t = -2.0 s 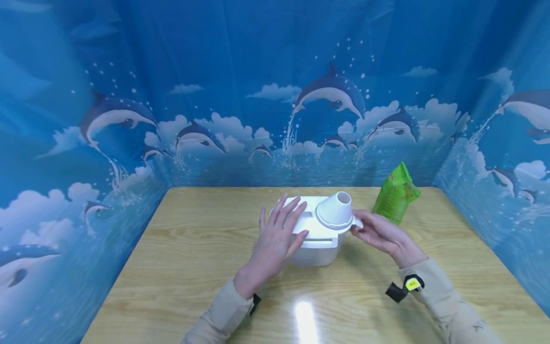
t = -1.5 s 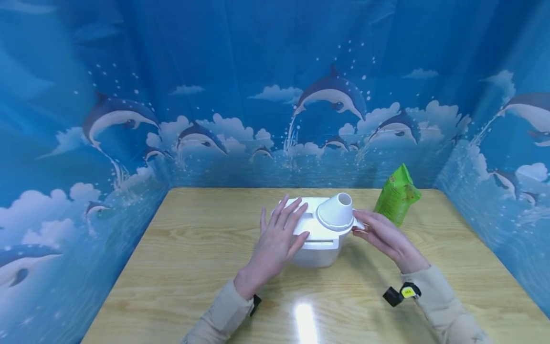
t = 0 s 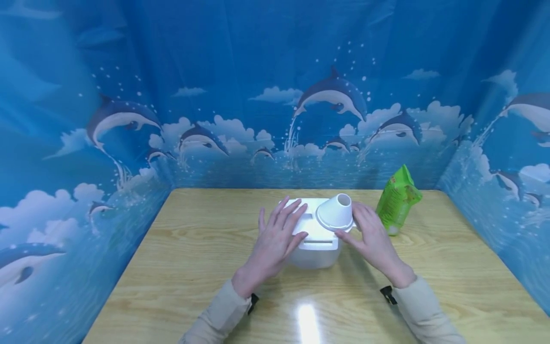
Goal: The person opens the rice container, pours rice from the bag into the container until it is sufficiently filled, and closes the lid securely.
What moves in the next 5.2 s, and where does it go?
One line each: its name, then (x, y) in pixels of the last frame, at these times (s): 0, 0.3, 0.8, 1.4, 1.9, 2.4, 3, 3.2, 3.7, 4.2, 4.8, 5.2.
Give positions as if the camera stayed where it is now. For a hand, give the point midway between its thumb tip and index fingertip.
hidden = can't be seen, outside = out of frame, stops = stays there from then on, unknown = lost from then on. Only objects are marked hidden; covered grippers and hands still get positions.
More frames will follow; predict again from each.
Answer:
white container lid with cone spout: (316, 220) (316, 220) (316, 221) (314, 212) (302, 208) (278, 201) (248, 202) (244, 203) (247, 218) (246, 225) (244, 231) (242, 232)
left hand: (307, 219) (305, 214) (308, 212) (305, 205) (294, 203) (271, 197) (241, 200) (237, 201) (240, 214) (238, 220) (237, 229) (236, 220)
right hand: (339, 218) (339, 219) (338, 219) (348, 207) (342, 213) (338, 217) stops

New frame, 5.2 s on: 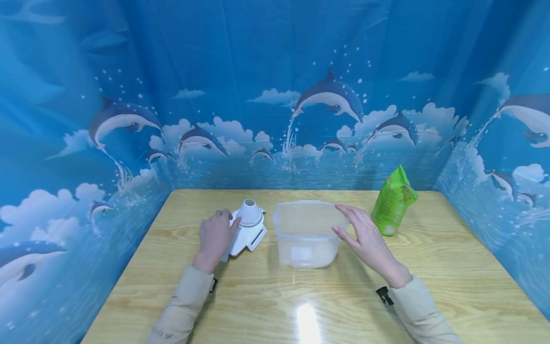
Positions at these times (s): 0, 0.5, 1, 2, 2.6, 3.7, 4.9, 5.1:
green rice bag: (394, 201) (394, 201) (394, 201) (394, 201) (393, 200) (391, 204) (381, 215) (379, 219)
left hand: (234, 220) (266, 204) (288, 211) stops

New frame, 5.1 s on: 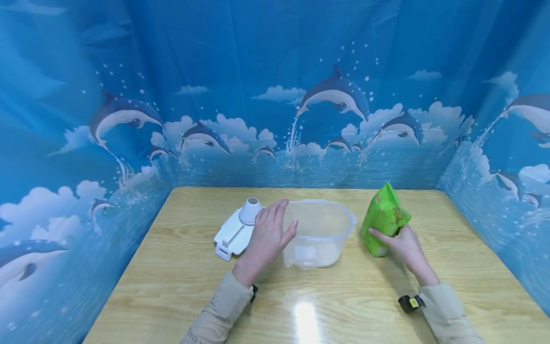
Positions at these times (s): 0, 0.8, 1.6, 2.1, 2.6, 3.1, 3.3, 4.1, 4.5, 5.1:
green rice bag: (383, 219) (381, 222) (387, 201) (366, 194) (347, 196) (336, 199) (335, 201) (336, 202) (338, 200) (340, 199)
right hand: (379, 226) (375, 229) (386, 202) (370, 199) (352, 201) (344, 203) (342, 204) (341, 194) (343, 190) (343, 188)

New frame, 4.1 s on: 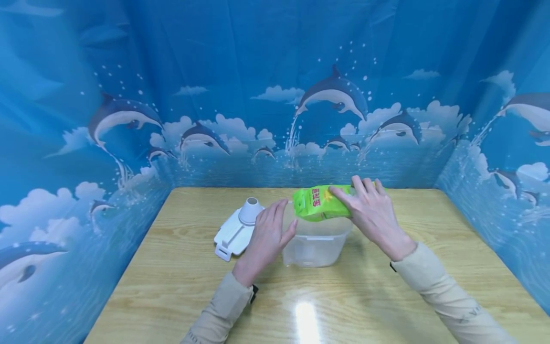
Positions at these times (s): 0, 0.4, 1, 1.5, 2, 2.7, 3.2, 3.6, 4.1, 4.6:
green rice bag: (335, 202) (337, 200) (340, 199) (341, 198) (341, 197) (340, 195) stops
right hand: (340, 194) (342, 190) (342, 188) (341, 189) (339, 187) (337, 185) stops

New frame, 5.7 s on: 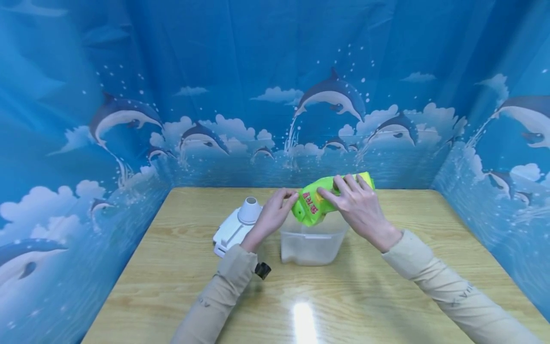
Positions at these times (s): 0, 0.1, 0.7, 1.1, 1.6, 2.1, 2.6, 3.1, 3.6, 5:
green rice bag: (331, 196) (331, 196) (326, 208) stops
left hand: (297, 195) (297, 197) (295, 200) (294, 200) (294, 200) (294, 201) (295, 201) (295, 200) (295, 198) (299, 218)
right hand: (328, 190) (327, 191) (327, 201) (329, 209) (347, 210) (366, 193) (364, 191) (362, 185) (362, 186) (358, 187)

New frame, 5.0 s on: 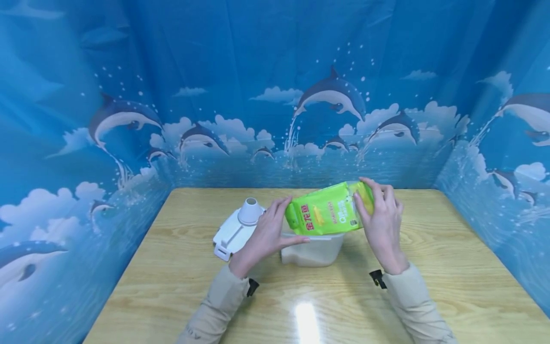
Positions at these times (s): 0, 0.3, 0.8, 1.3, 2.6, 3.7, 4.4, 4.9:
green rice bag: (329, 208) (329, 208) (330, 208) (330, 207) (333, 204) (347, 203) (339, 198) (333, 199)
right hand: (358, 188) (355, 186) (353, 186) (352, 186) (343, 185) (379, 182) (376, 193) (370, 198)

